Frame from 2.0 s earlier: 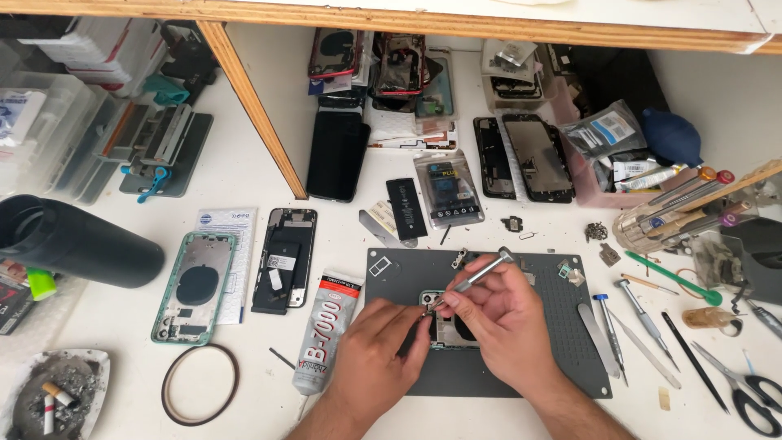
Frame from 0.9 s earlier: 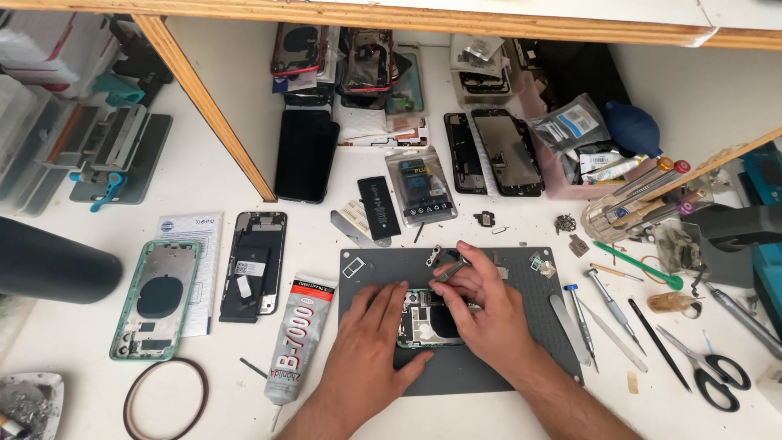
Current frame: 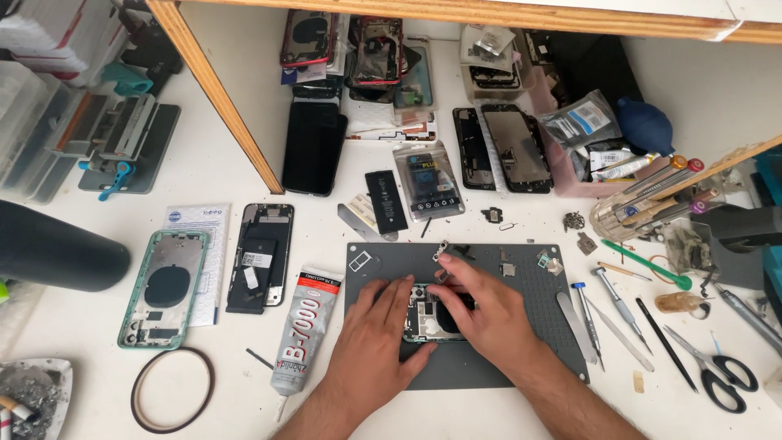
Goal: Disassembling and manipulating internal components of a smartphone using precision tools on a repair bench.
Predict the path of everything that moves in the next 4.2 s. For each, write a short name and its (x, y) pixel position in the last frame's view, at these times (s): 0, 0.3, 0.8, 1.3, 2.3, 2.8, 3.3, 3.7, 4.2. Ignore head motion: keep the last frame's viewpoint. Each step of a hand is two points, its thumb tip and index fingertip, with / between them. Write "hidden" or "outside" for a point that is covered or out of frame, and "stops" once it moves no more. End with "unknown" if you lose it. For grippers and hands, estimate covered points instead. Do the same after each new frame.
silver precision screwdriver: (441, 275) (448, 274) (448, 275) (442, 274) (441, 273) (441, 274) (442, 274) (443, 278) (465, 264)
left hand: (433, 343)/(410, 279) (433, 344)/(410, 279) (432, 346)/(415, 298) (433, 346)/(425, 304) (432, 347)/(424, 303) stops
right hand: (434, 291)/(443, 261) (444, 287)/(447, 262) (446, 283)/(446, 263) (446, 288)/(444, 264) (441, 287)/(444, 259) (441, 289)/(444, 261) (440, 289)/(445, 262) (436, 290)/(443, 266) (452, 284)/(477, 237)

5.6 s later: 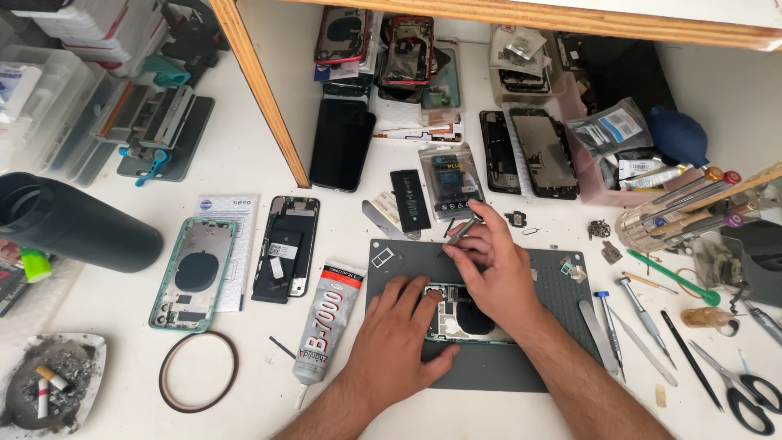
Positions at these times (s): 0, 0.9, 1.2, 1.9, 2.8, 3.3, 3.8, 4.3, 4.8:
silver precision screwdriver: (462, 232) (466, 254) (467, 253) (466, 257) (467, 256) (469, 255) (495, 275) (482, 288) (478, 287)
left hand: (455, 349)/(437, 298) (429, 298)/(430, 289) (429, 298)/(430, 293) (428, 298)/(428, 296) (430, 298)/(428, 295) (432, 301)/(428, 293) (460, 337)/(446, 294) (468, 352)/(450, 294) (464, 348)/(452, 293)
right hand: (449, 252)/(470, 204) (455, 273)/(486, 206) (454, 274)/(485, 206) (450, 284)/(484, 214) (452, 282)/(484, 214) (453, 282)/(485, 213) (481, 295)/(514, 249) (472, 302)/(497, 269) (469, 303)/(492, 269)

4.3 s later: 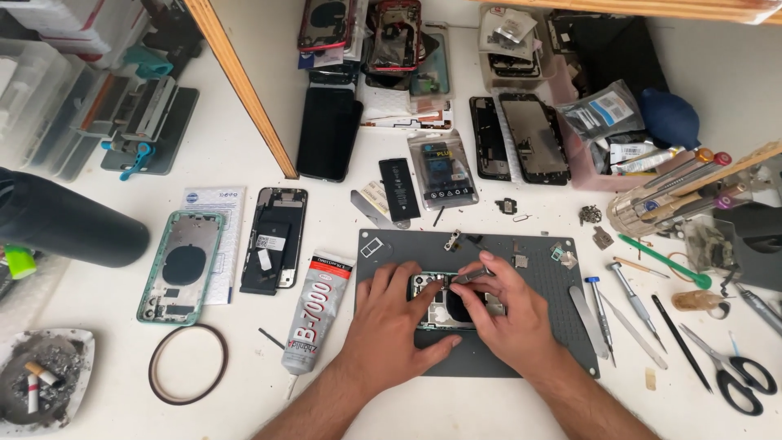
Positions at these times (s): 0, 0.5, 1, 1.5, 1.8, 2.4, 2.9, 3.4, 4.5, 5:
silver precision screwdriver: (469, 276) (466, 276) (459, 278) (456, 278) (459, 279) (458, 279) (460, 281) (454, 281) stops
right hand: (460, 291)/(483, 256) (457, 292)/(479, 257) (454, 292)/(467, 262) (457, 288)/(462, 267) (464, 288)/(465, 268) (459, 286)/(465, 267) (462, 288)/(468, 275) (461, 293)/(465, 270) (454, 289)/(460, 271) (451, 290)/(455, 273)

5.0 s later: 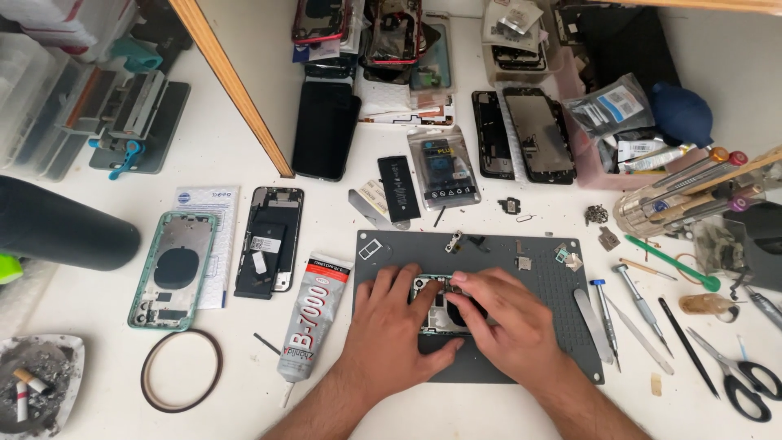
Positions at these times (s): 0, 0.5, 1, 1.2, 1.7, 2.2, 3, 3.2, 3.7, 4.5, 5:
silver precision screwdriver: (453, 287) (506, 275) (499, 310) (504, 309) (507, 304) (501, 297) (506, 322) (521, 351) (566, 379) (489, 319) (477, 287)
open green smartphone with internal components: (458, 306) (468, 310) (482, 326) (481, 332) (485, 343) (480, 342) (484, 348) (508, 369) (562, 402) (487, 326) (468, 316)
left hand: (459, 344)/(436, 283) (444, 344)/(429, 280) (463, 356)/(452, 300) (471, 365)/(456, 308) (492, 382)/(472, 322) (482, 375)/(463, 312) (506, 395)/(452, 322) (525, 411)/(476, 365) outside/(511, 412) (447, 375)/(442, 290) (436, 358)/(425, 280)
right hand: (453, 297)/(457, 280) (505, 293)/(490, 274) (484, 316)/(477, 293) (485, 314)/(476, 299) (483, 313)/(468, 309) (476, 308)/(464, 312) (517, 369)/(449, 306) (541, 388)/(459, 340) (584, 415)/(490, 380) (500, 368)/(481, 287) (452, 343)/(460, 270)

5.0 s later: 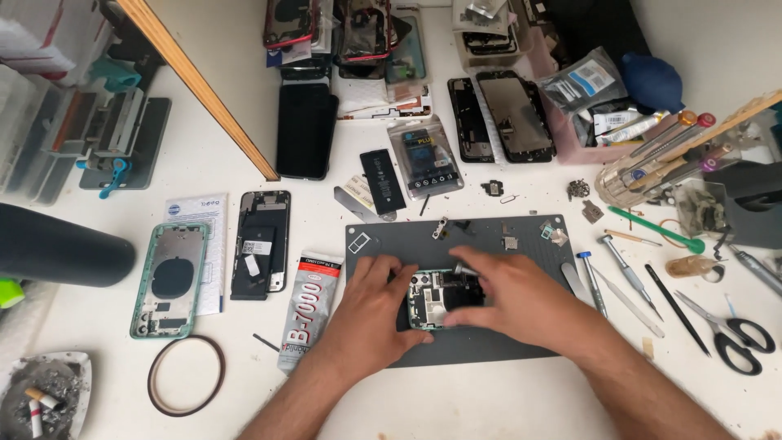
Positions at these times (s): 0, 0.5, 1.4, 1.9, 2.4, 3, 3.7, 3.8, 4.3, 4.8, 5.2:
silver precision screwdriver: (464, 270) (487, 256) (456, 270) (448, 276) (446, 279) (446, 279) (460, 272) (463, 269) (474, 266) (475, 264) (510, 254)
left hand: (431, 342)/(415, 268) (443, 337)/(418, 262) (443, 333)/(433, 280) (442, 332)/(433, 277) (444, 334)/(430, 279) (443, 334)/(430, 280) (444, 331)/(428, 278) (445, 331)/(429, 278) (444, 331)/(430, 276) (445, 332)/(429, 277) (442, 332)/(418, 266)
right hand: (444, 326)/(448, 255) (478, 271)/(477, 258) (453, 283)/(460, 254) (456, 286)/(449, 262) (448, 293)/(452, 266) (454, 293)/(455, 259) (457, 287)/(467, 252) (458, 288)/(471, 248) (461, 285)/(483, 245) (461, 285)/(485, 243) (484, 273)/(539, 211)

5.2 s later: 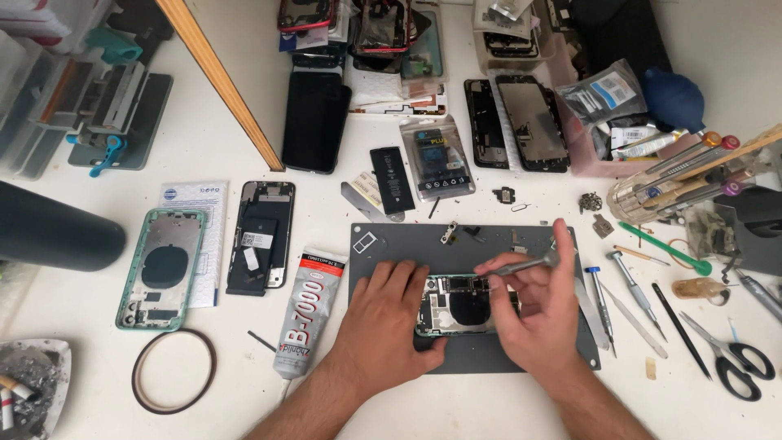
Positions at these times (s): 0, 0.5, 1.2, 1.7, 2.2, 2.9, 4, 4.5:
silver precision screwdriver: (523, 265) (504, 258) (519, 254) (480, 278) (474, 279) (466, 281) (487, 273) (593, 264)
left hand: (445, 341)/(425, 271) (441, 341)/(438, 285) stops
right hand: (494, 283)/(558, 223) (504, 277)/(497, 279) (506, 277)/(500, 256) (465, 295)/(498, 243) (465, 294)/(478, 261) (463, 295)/(470, 260) (472, 294)/(500, 246) (565, 284)/(573, 272)

